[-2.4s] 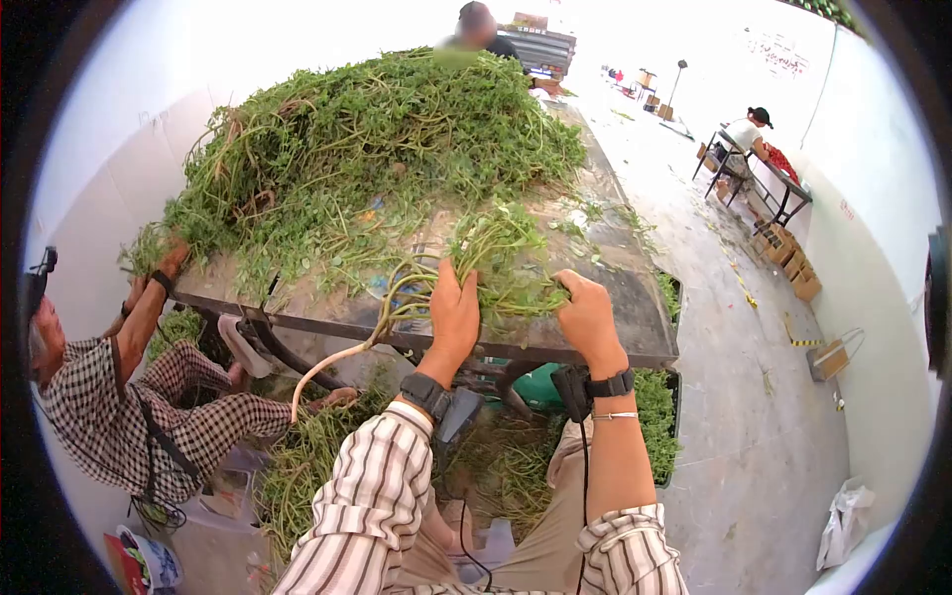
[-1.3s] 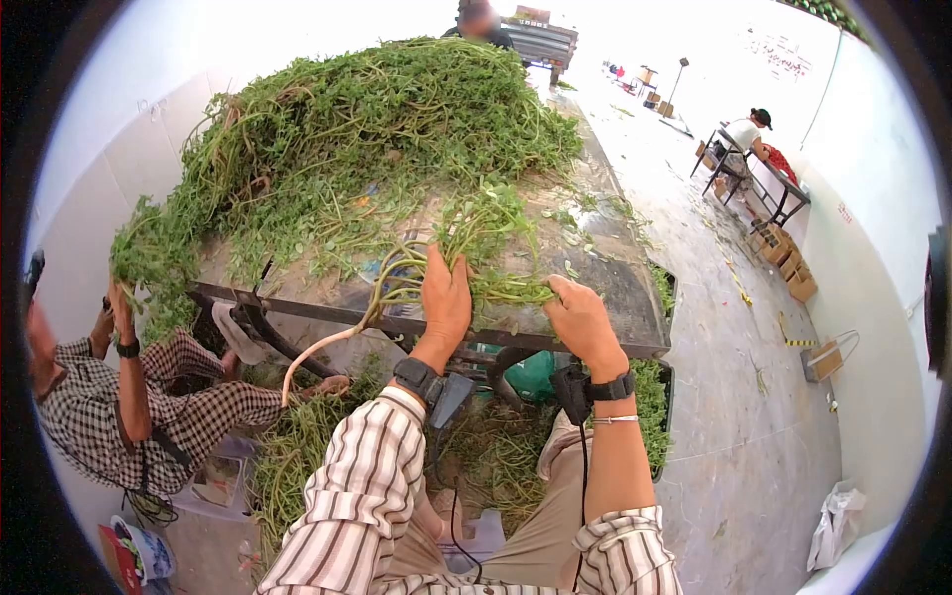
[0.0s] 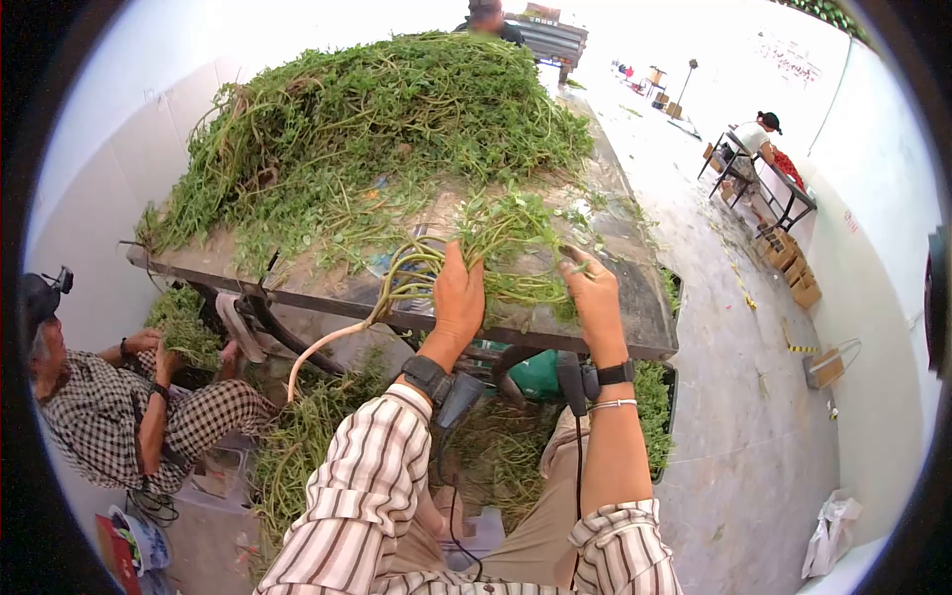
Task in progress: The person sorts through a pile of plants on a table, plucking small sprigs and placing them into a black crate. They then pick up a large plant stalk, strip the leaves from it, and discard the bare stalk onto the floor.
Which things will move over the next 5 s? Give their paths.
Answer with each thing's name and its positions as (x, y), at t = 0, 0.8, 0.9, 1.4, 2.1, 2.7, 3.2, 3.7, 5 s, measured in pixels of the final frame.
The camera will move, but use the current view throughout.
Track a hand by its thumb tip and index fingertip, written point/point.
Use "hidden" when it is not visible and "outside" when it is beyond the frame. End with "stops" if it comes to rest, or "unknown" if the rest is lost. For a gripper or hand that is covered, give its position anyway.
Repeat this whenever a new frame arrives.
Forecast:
handful of stripped green leaves: (567, 303) (597, 298) (597, 295) (529, 304) (521, 295) hidden hidden (603, 277) (531, 292)
left hand: (479, 255)/(456, 238) (472, 254)/(458, 245) (472, 253)/(457, 241) (469, 257)/(455, 240) (480, 260)/(467, 252) (482, 265)/(474, 260) (486, 266)/(473, 255) (488, 274)/(475, 255) (492, 279)/(480, 261)
right hand: (565, 265)/(565, 253) (619, 263)/(606, 263) (619, 259)/(605, 258) (541, 276)/(537, 256) (544, 259)/(536, 252) (543, 277)/(548, 245) (554, 281)/(553, 265) (621, 245)/(608, 238) (537, 250)/(539, 241)

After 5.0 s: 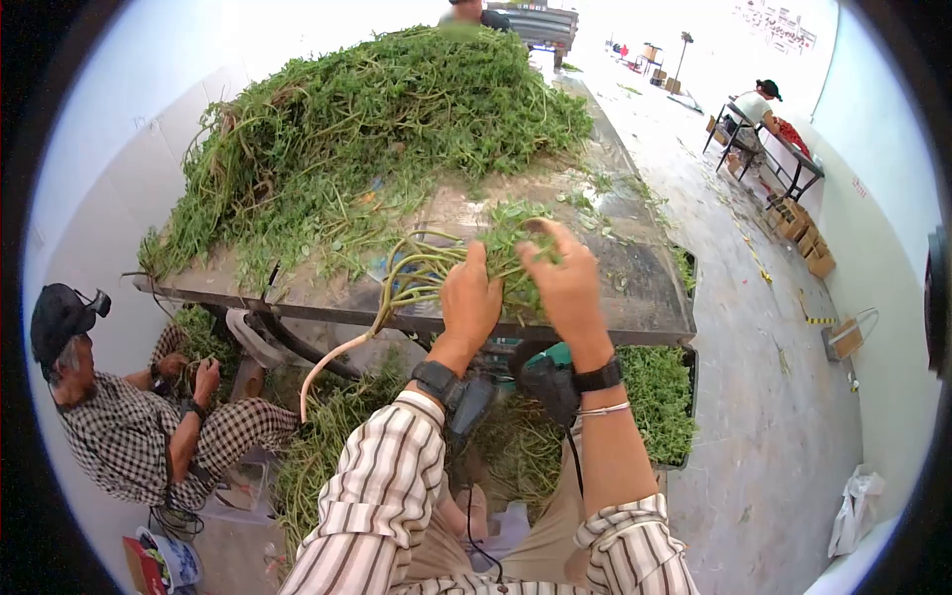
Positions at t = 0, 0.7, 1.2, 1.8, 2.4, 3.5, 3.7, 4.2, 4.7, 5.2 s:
handful of stripped green leaves: (533, 286) (510, 320) (538, 329) (551, 271) hidden hidden hidden hidden (562, 278) (574, 266)
right hand: (535, 242)/(538, 232) (501, 263)/(500, 275) (532, 241)/(536, 278) (549, 247)/(548, 221) (551, 278)/(548, 260) (549, 293)/(551, 279) (555, 294)/(558, 284) (555, 293)/(557, 280) (558, 279)/(560, 266) (571, 252)/(568, 241)

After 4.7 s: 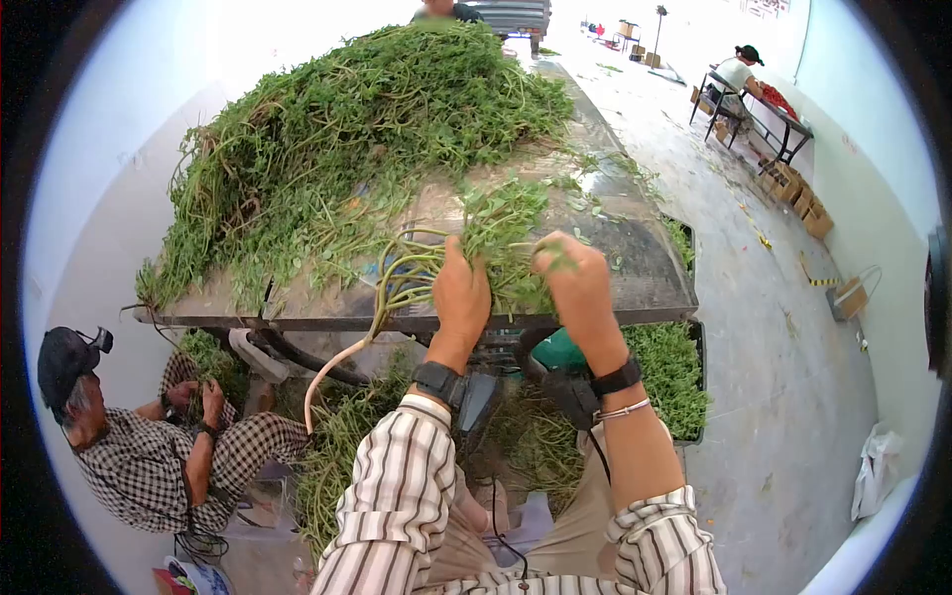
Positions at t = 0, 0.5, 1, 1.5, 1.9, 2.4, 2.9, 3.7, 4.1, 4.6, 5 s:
handful of stripped green leaves: (552, 265) (563, 251) (540, 275) (517, 297) (522, 309) (583, 269) (548, 255) (557, 278) (552, 275) (619, 241) (570, 264)
left hand: (477, 252)/(460, 240) (484, 261)/(469, 245) (485, 269)/(474, 247) (484, 272)/(466, 236) (490, 277)/(471, 243) (493, 268)/(471, 236) (493, 273)/(477, 242) (494, 274)/(481, 244) (493, 274)/(481, 239) (490, 274)/(479, 245) (489, 270)/(470, 238)
right hand: (549, 266)/(549, 253) (558, 237)/(555, 226) (518, 265)/(515, 243) (519, 290)/(512, 263) (521, 318)/(505, 282) (590, 212)/(577, 216) (546, 247)/(546, 222) (554, 240)/(555, 242) (562, 231)/(548, 232) (626, 211)/(621, 213) (569, 216)/(568, 216)

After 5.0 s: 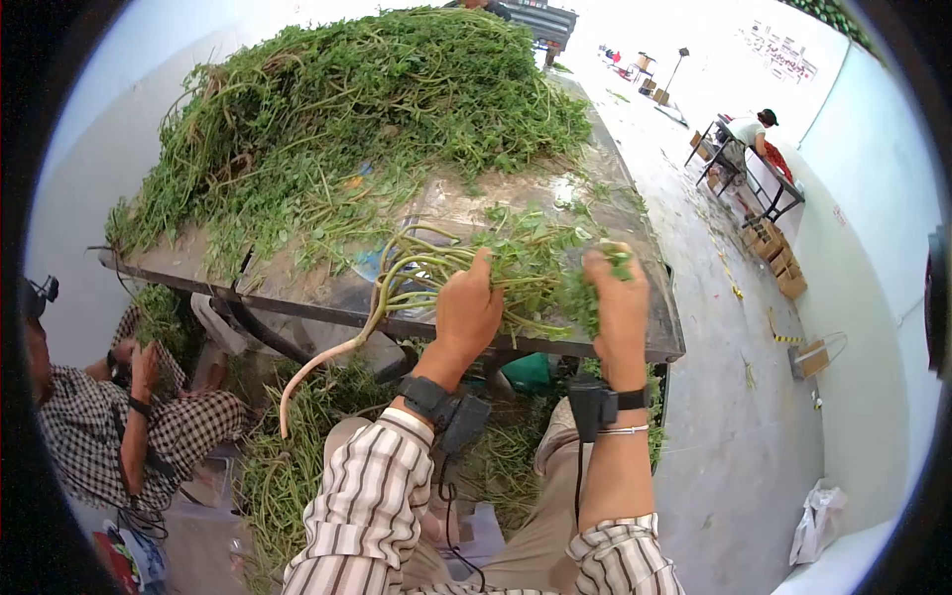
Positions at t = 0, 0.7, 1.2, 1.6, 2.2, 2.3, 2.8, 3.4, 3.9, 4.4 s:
handful of stripped green leaves: (589, 297) (584, 290) (561, 283) hidden hidden hidden (573, 299) (683, 303) (582, 284) (565, 287)
left hand: (496, 285)/(483, 247) (494, 278)/(478, 246) (493, 266)/(484, 262) (495, 268)/(486, 267) (494, 280)/(486, 265) (494, 283)/(487, 265) (494, 290)/(486, 255) (496, 289)/(487, 256) stops
right hand: (599, 251)/(595, 249) (580, 266)/(583, 260) (559, 269)/(564, 238) (545, 279)/(553, 243) (554, 282)/(559, 271) (552, 283)/(560, 273) (571, 289)/(570, 270) (698, 273)/(685, 252) (581, 259)/(592, 229) (567, 271)/(573, 249)

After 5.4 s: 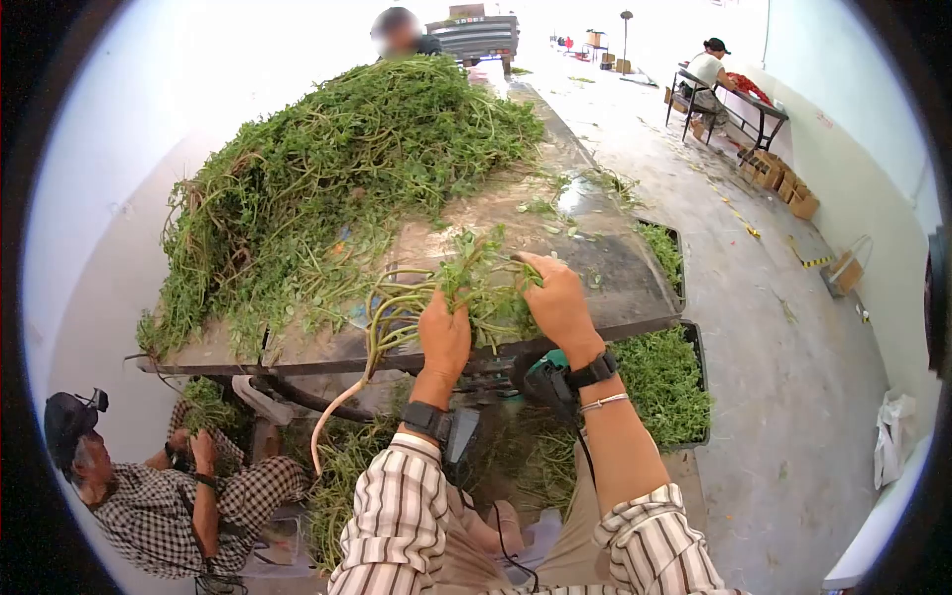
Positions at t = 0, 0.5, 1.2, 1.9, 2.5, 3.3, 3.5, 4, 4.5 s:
large leafy plant stalk with pale root: (427, 300) (427, 305) (429, 308) (395, 335) (295, 414) (342, 547) hidden hidden hidden
handful of stripped green leaves: (524, 305) (564, 276) (698, 352) hidden hidden hidden hidden hidden hidden
left hand: (462, 294)/(456, 290) (464, 296)/(456, 288) (476, 306)/(456, 278) (482, 344)/(463, 319) (308, 434)/(299, 416) (366, 577)/(356, 576) (365, 573)/(353, 575) (360, 416)/(360, 398) (384, 303)/(384, 296)
right hand: (524, 279)/(523, 252) (576, 254)/(577, 249) (725, 323)/(739, 303) (463, 388)/(444, 353) (565, 285)/(551, 273) (544, 280)/(530, 275) (532, 282)/(519, 278) (575, 261)/(561, 240) (587, 262)/(571, 250)

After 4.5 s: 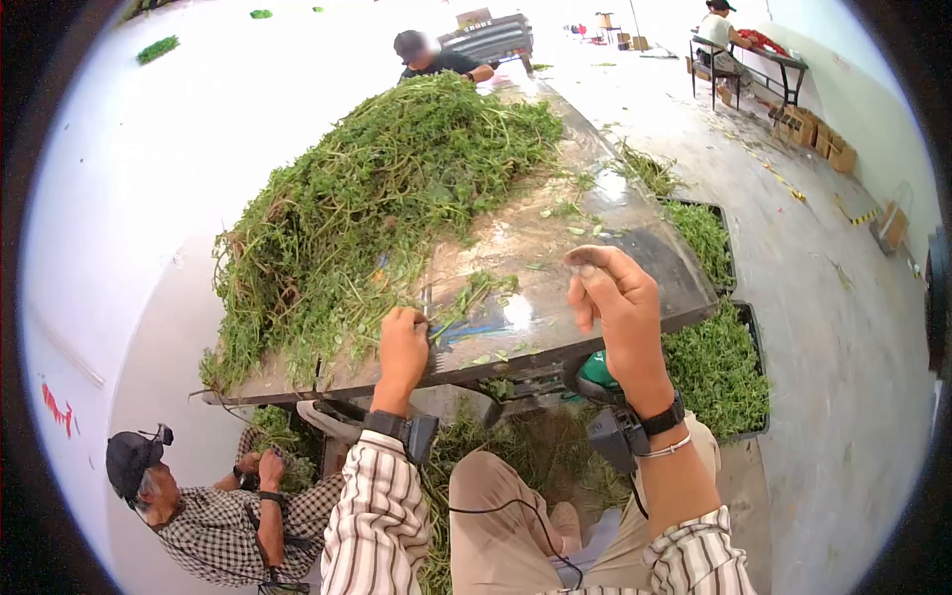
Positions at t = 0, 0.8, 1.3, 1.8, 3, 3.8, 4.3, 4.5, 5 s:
small green sprig: (466, 299) (454, 288) (459, 319) (458, 372) (465, 400) (533, 423) hidden hidden hidden
left hand: (419, 325)/(419, 318) (446, 318)/(441, 311) (479, 365)/(489, 371) (480, 397)/(494, 396) (474, 407)/(476, 410) (539, 439)/(527, 407) (491, 398)/(482, 369) (433, 367)/(429, 341) (387, 314)/(362, 288)
right hand: (589, 269)/(572, 259) (573, 283)/(557, 278) (510, 341)/(498, 315) (505, 351)/(495, 339) (485, 389)/(487, 382) (607, 265)/(600, 257) (615, 267)/(609, 262) (616, 268)/(610, 264) (595, 273)/(589, 269)

